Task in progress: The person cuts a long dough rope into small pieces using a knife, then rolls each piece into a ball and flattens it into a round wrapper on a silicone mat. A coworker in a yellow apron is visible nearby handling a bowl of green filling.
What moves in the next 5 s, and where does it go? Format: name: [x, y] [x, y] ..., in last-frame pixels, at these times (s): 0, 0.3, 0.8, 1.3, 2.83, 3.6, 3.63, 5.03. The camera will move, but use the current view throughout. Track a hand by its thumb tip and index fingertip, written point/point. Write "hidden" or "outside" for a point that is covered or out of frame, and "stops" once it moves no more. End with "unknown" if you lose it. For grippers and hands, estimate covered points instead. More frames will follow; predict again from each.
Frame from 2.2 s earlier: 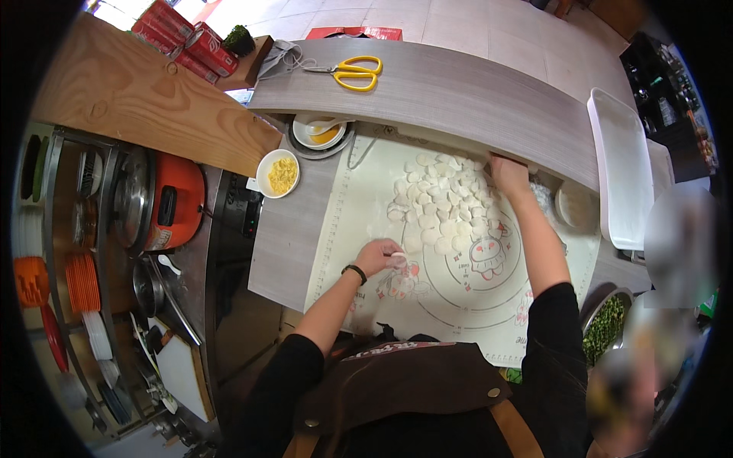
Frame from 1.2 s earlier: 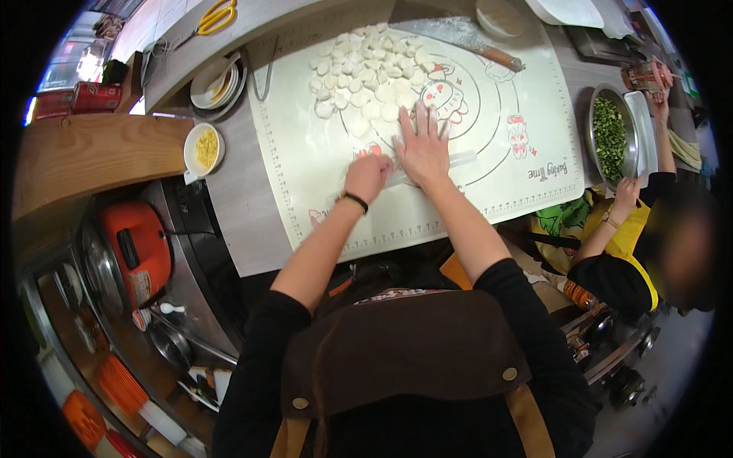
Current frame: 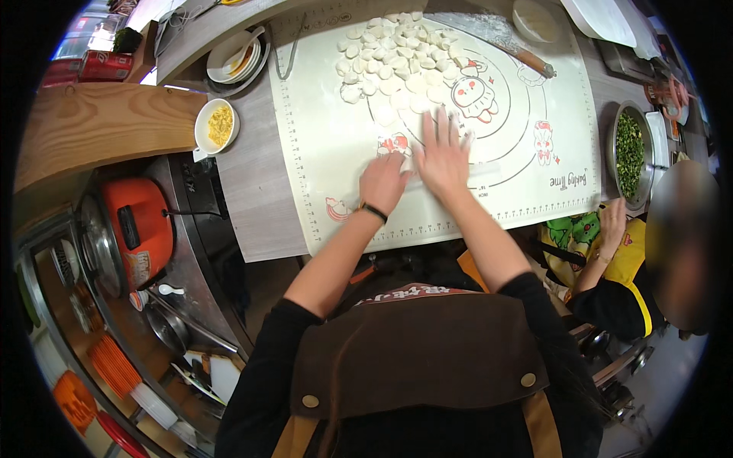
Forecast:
translucent rolling pin: [433, 180] [434, 201] [429, 180] [425, 165] [415, 164] [419, 202] [418, 201] [418, 195]
dough piece 1: [409, 174] [405, 173] [403, 170] [397, 163] [382, 155] [578, 157] [578, 157] hidden
dough piece 2: hidden hidden hidden hidden [354, 94] [375, 112] [374, 114] [399, 174]
left hand: [409, 167]/[399, 163] [398, 170]/[388, 167] [401, 162]/[393, 162] [394, 152]/[387, 149] [374, 157]/[366, 145] [381, 115]/[379, 108] [377, 117]/[373, 110] [397, 162]/[389, 161]
right hand: [418, 150]/[429, 117] [422, 172]/[432, 141] [411, 145]/[423, 116] [403, 131]/[413, 100] [395, 126]/[409, 97] [423, 198]/[431, 172] [422, 198]/[429, 171] [417, 166]/[426, 135]

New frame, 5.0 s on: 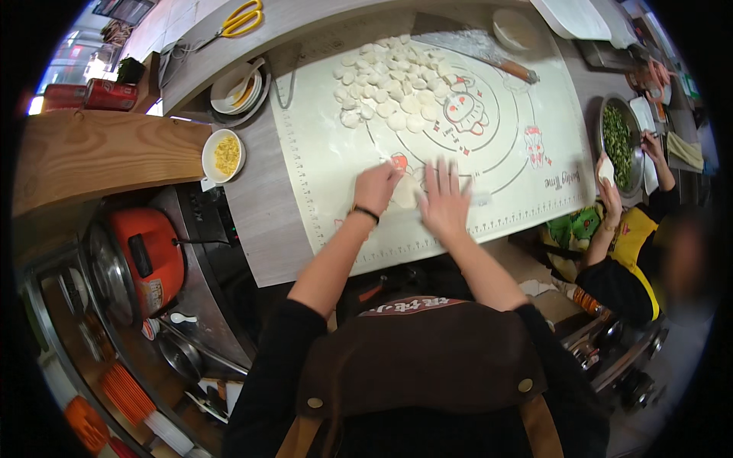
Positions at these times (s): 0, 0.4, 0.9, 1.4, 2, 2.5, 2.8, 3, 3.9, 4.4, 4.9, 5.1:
translucent rolling pin: [424, 211] [422, 214] [420, 202] [415, 194] [419, 217] [420, 215] [433, 227] [431, 188] [421, 193] [424, 218] [419, 187] [418, 214]
dough piece 2: [404, 191] [404, 190] [397, 187] [387, 183] [413, 165] [578, 168] stops
dough piece 3: hidden hidden hidden hidden [401, 121] [411, 156] [416, 176] [415, 181] [406, 183] [401, 191] [391, 177] [387, 188]
left hand: [401, 180]/[393, 180] [395, 178]/[388, 176] [393, 182]/[384, 173] [382, 168]/[374, 167] [407, 154]/[414, 147] [417, 182]/[424, 160] [407, 184]/[405, 172] [412, 181]/[409, 176] [406, 171]/[398, 169] [394, 181]/[388, 181] [389, 174]/[380, 171] [379, 172]/[370, 173]
right hand: [420, 182]/[427, 153] [420, 194]/[428, 165] [412, 168]/[421, 136] [405, 167]/[414, 136] [417, 227]/[418, 206] [423, 225]/[426, 206] [436, 220]/[440, 194] [427, 155]/[432, 126] [414, 173]/[422, 143] [414, 193]/[424, 166] [399, 155]/[406, 124] [406, 181]/[413, 151]

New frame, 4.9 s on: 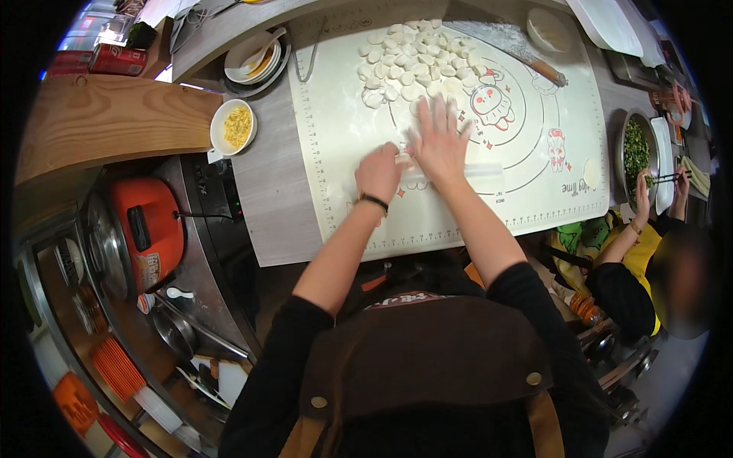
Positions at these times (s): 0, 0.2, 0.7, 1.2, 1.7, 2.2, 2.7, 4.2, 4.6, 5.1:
translucent rolling pin: [433, 176] [430, 204] [427, 184] [420, 193] [407, 211] [434, 198] [436, 204] [435, 172] [431, 173] [430, 200]
dough piece 3: [403, 164] [398, 174] [397, 168] [386, 176] [390, 184] [555, 147] stops
dough piece 4: hidden hidden hidden hidden hidden hidden hidden [426, 164] [422, 165] [410, 176]
left hand: [402, 161]/[393, 157] [392, 157]/[382, 157] [389, 167]/[388, 154] [372, 163]/[370, 163] [386, 165]/[376, 165] [499, 127]/[492, 99] [422, 161]/[433, 143] [423, 161]/[419, 157] [420, 163]/[414, 159] [406, 162]/[397, 161]
right hand: [414, 141]/[423, 110] [419, 169]/[429, 139] [413, 160]/[422, 131] [407, 170]/[417, 139] [409, 215]/[417, 181] [426, 213]/[428, 193] [420, 211]/[429, 188] [429, 140]/[438, 108] [423, 136]/[430, 105] [422, 178]/[432, 148]

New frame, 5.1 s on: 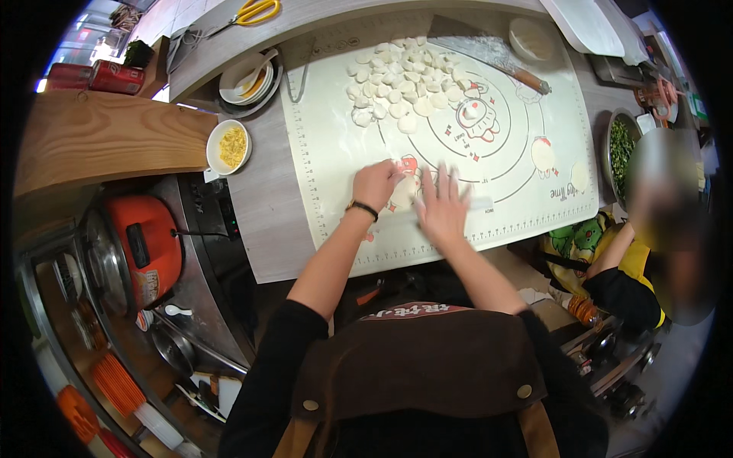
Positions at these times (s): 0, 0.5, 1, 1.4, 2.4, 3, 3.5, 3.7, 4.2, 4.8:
translucent rolling pin: [424, 214] [424, 213] [422, 194] [418, 191] [410, 197] [412, 219] [419, 225] [417, 222] [445, 230] [442, 211]
dough piece 4: [404, 191] [401, 193] [398, 185] [395, 186] [379, 187] [371, 186] [577, 159] stops
dough piece 5: hidden hidden hidden hidden hidden [411, 123] [417, 147] [419, 156] [425, 178] [426, 196]
left hand: [401, 177]/[392, 176] [396, 183]/[388, 182] [393, 182]/[386, 181] [393, 182]/[386, 178] [373, 178]/[364, 176] [358, 166]/[364, 169] [456, 121]/[447, 98] [427, 154]/[426, 124] [419, 177]/[418, 169] [422, 192]/[417, 189]
right hand: [417, 193]/[426, 163] [413, 189]/[421, 160] [402, 165]/[410, 134] [398, 162]/[404, 131] [388, 170]/[394, 141] [393, 214]/[396, 183] [412, 234]/[412, 212] [411, 233]/[412, 217] [446, 233]/[452, 209] [439, 181]/[454, 153]

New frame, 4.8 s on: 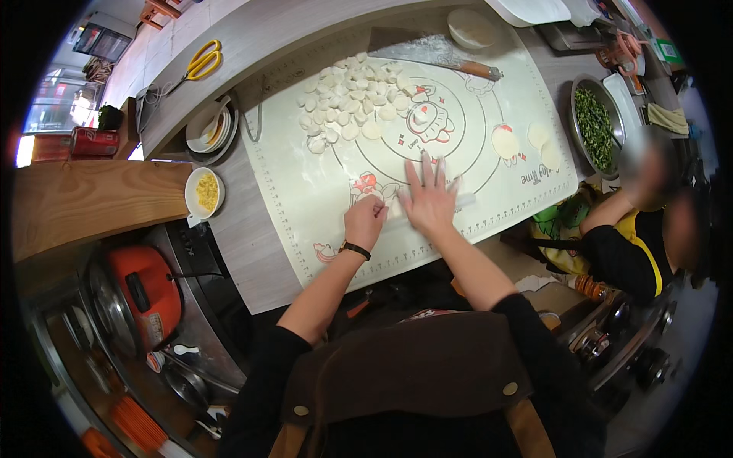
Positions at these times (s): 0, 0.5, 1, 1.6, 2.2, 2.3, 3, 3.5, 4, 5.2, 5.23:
translucent rolling pin: [410, 219] [408, 207] [402, 204] [404, 230] [395, 203] [390, 214] [390, 204] [389, 213] [390, 226] stops
dough piece 5: [392, 207] [389, 201] [387, 199] [383, 211] [377, 198] [370, 207] [368, 197] [361, 206] [354, 213] [522, 141] [522, 141]
left hand: [387, 205]/[382, 203] [386, 203]/[380, 200] [385, 199]/[378, 194] [375, 208]/[368, 201] [374, 199]/[367, 189] [371, 195]/[364, 192] [363, 194]/[355, 189] [353, 192]/[349, 190] [343, 202]/[341, 203] [345, 165]/[319, 145] [344, 168]/[317, 148]
right hand: [401, 191]/[410, 161] [393, 168]/[400, 139] [398, 177]/[400, 147] [403, 209]/[403, 181] [379, 171]/[380, 139] [384, 189]/[386, 159] [371, 171]/[374, 141] [372, 190]/[376, 159] [379, 211]/[383, 181] [397, 238]/[394, 219] [398, 238]/[395, 219]

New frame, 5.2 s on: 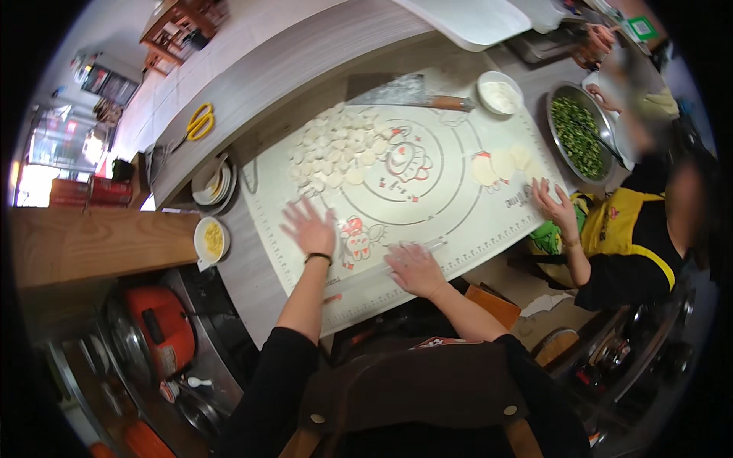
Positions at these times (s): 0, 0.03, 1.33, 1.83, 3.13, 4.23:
dough piece 6: hidden hidden [378, 241] [383, 246] [370, 250] [354, 252]
left hand: [338, 210]/[313, 194] [338, 213]/[312, 196] [375, 237]/[368, 233] [375, 245]/[368, 243] [366, 246]/[360, 241] [345, 238]/[337, 238]
right hand: [392, 274]/[388, 257] [392, 274]/[388, 257] [398, 263]/[393, 239] [393, 241]/[389, 213] [382, 243]/[381, 214] [368, 244]/[366, 216]

